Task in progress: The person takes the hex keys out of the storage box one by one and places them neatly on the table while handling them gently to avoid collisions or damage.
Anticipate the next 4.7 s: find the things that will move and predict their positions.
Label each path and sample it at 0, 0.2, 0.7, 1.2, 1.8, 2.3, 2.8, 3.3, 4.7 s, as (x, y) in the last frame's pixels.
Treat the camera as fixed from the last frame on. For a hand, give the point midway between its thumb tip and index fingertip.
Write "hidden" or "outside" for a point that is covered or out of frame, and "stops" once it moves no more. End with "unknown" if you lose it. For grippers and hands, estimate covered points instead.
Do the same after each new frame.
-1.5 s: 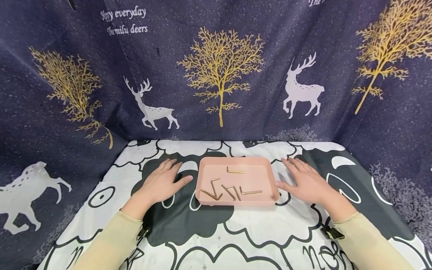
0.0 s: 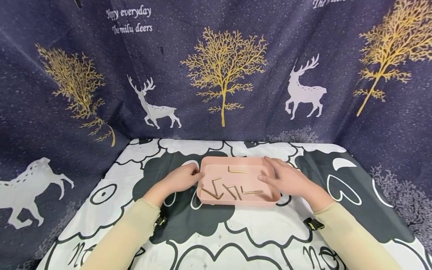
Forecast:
right hand: (262, 166) (260, 165) (256, 165) (251, 168) (249, 178) (252, 186) (250, 190) stops

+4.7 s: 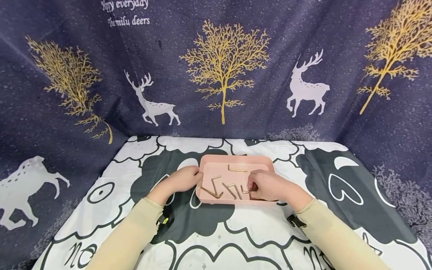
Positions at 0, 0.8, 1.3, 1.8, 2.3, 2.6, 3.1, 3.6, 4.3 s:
brass L-shaped hex key: (248, 192) (248, 192) (250, 191) (251, 188) (258, 176) (265, 168) (274, 161) (279, 158) (279, 160)
right hand: (252, 192) (252, 193) (254, 193) (253, 190) (263, 178) (270, 172) (278, 163) stops

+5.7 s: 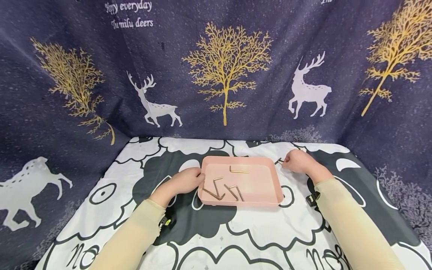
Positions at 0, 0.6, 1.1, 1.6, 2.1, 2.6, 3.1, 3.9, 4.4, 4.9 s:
right hand: (286, 167) (286, 168) (287, 168) (289, 168) (291, 167) (289, 158) (279, 157) (258, 170) (250, 176) (247, 184)

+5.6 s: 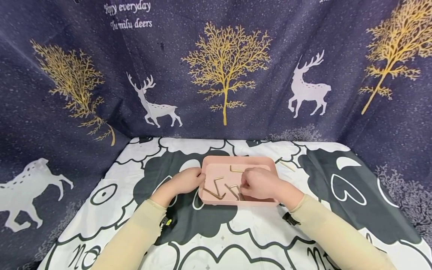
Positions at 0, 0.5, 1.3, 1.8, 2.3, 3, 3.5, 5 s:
brass L-shaped hex key: (238, 191) (238, 190) (240, 187) (241, 186) (241, 186) (242, 187) (243, 188) (247, 181)
right hand: (244, 189) (241, 191) (246, 188) (246, 189) (247, 189) (248, 190) (249, 190) (254, 183)

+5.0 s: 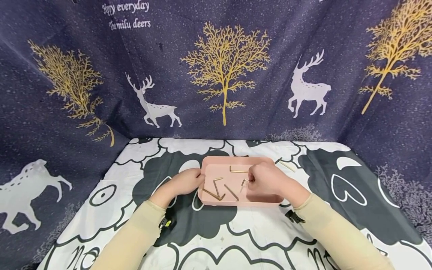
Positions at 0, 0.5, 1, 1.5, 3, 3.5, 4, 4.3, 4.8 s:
brass L-shaped hex key: (246, 181) (251, 175) (259, 170) (267, 166) (285, 165) (291, 163) (295, 158) stops
right hand: (254, 183) (260, 178) (265, 174) (272, 171) (289, 169) (295, 169) (298, 166) stops

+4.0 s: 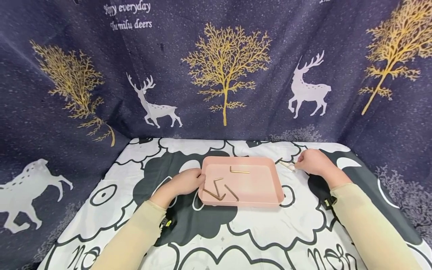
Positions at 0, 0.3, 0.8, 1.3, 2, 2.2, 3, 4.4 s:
right hand: (298, 167) (298, 166) (297, 165) (296, 164) (297, 165) (297, 165) (293, 163) (275, 160)

